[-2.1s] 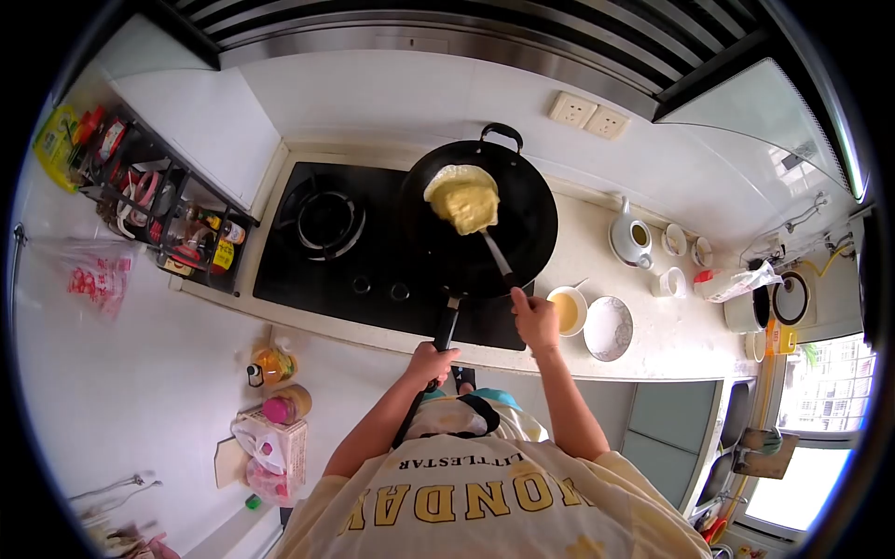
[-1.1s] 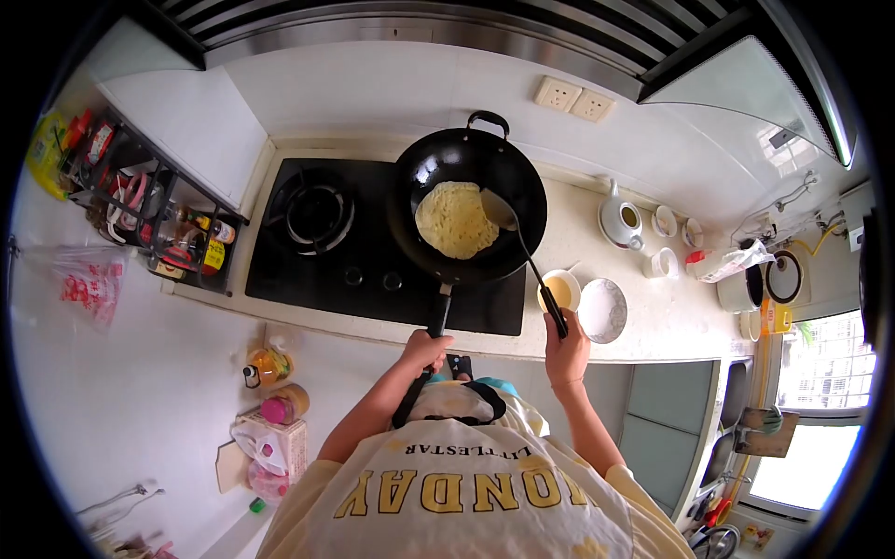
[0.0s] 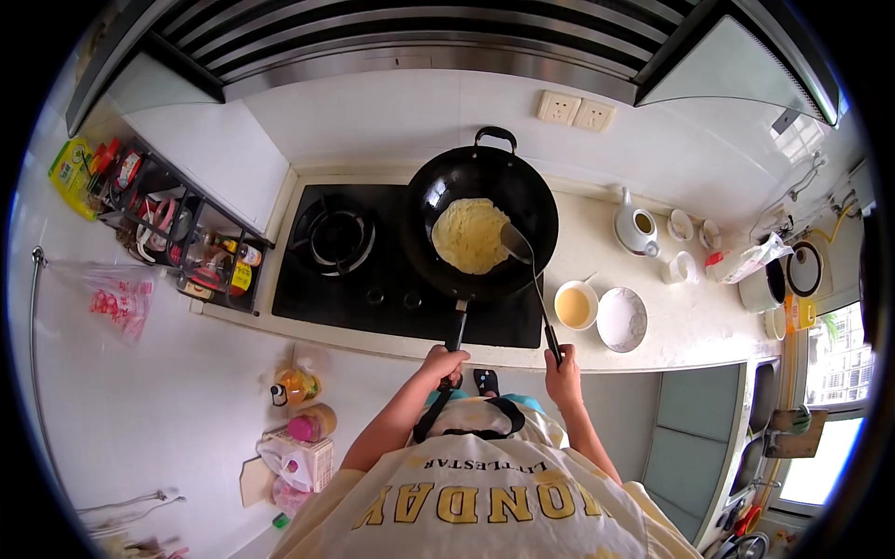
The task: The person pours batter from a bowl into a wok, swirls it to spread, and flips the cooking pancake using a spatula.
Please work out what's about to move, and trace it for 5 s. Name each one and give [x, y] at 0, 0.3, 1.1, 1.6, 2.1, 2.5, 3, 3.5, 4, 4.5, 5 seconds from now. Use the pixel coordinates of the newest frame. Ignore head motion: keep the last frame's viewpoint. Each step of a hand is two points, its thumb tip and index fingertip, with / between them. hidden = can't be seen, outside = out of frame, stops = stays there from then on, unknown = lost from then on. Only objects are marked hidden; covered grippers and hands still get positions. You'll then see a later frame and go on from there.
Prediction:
metal spatula with black handle: [537, 286] [537, 286] [536, 289] [535, 289] [536, 289] [536, 289] [536, 290] [535, 290] [535, 288] [523, 278] [529, 255]
right hand: [549, 352]/[559, 349] [542, 353]/[550, 360] [541, 354]/[551, 362] [543, 355]/[552, 364] [544, 355]/[553, 364] [544, 355]/[553, 364] [543, 355]/[552, 363] [542, 355]/[551, 364] [542, 353]/[551, 361] [554, 314]/[557, 341] [561, 269]/[576, 292]

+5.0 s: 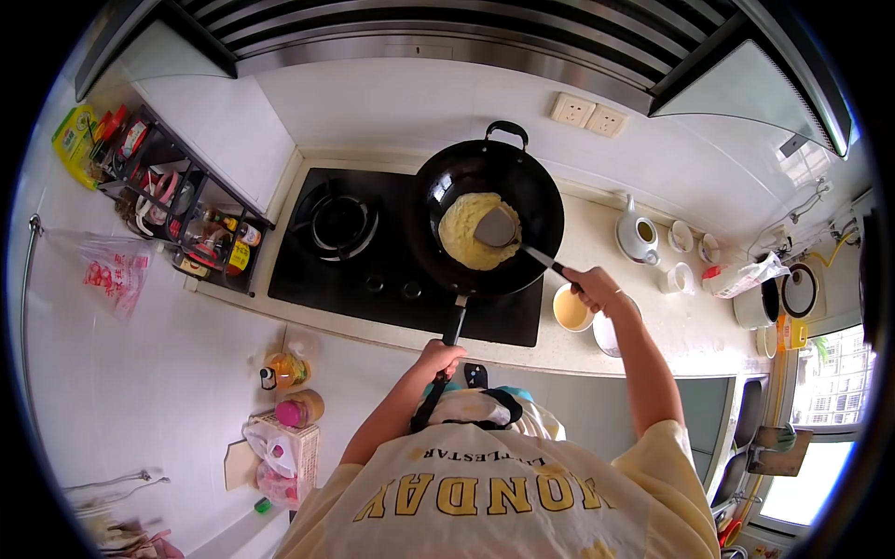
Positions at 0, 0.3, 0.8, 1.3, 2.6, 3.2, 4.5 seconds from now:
metal spatula with black handle: [534, 253] [544, 231] [550, 226] [567, 210] [537, 244] [508, 256] [541, 261]
right hand: [564, 270]/[578, 293] [581, 251]/[596, 274] [587, 242]/[597, 263] [606, 209]/[619, 212] [565, 243]/[565, 235] [533, 278]/[541, 301] [565, 327]/[574, 317]

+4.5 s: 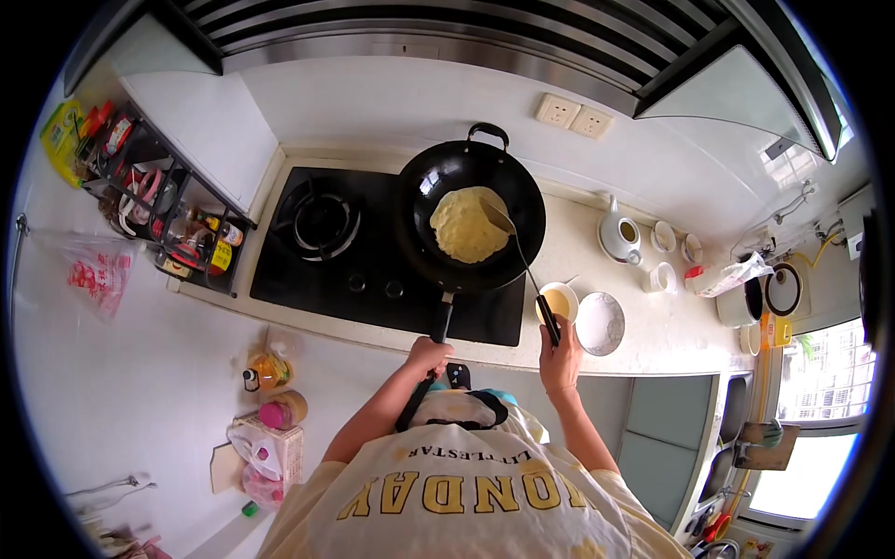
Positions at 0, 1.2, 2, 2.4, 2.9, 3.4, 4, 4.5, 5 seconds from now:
metal spatula with black handle: [524, 261] [515, 286] stops
right hand: [548, 327]/[558, 316] [526, 341]/[525, 365] stops

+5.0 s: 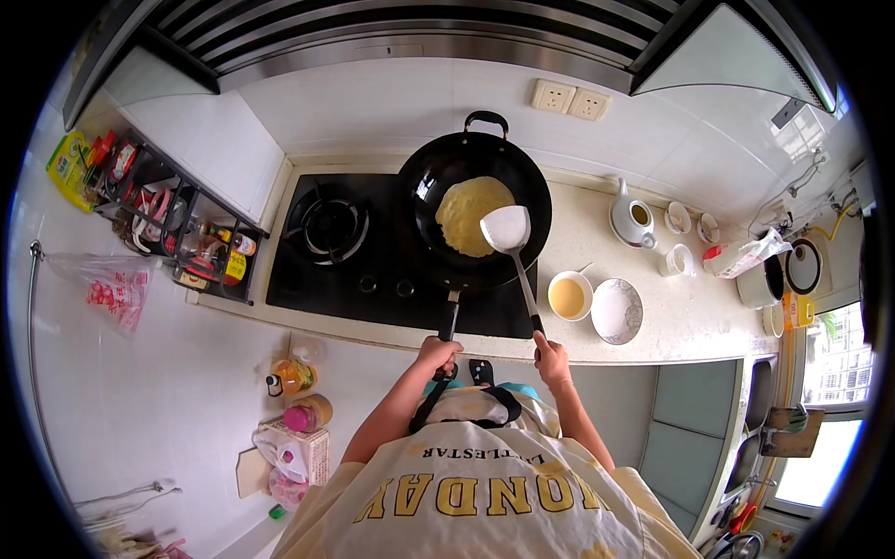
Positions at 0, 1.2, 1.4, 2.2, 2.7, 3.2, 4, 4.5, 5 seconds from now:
metal spatula with black handle: [520, 274] [527, 233] [505, 241] [480, 244] [512, 225] [523, 262] [535, 273] stops
round yellow pancake: [471, 215] [471, 215] [471, 215] [444, 205] [479, 164] [465, 223] stops
right hand: [537, 332]/[537, 360] [547, 211]/[549, 204] [530, 228]/[534, 222] [496, 272]/[507, 290] [533, 275]/[542, 265] [543, 325]/[554, 318] [540, 340]/[549, 349] stops

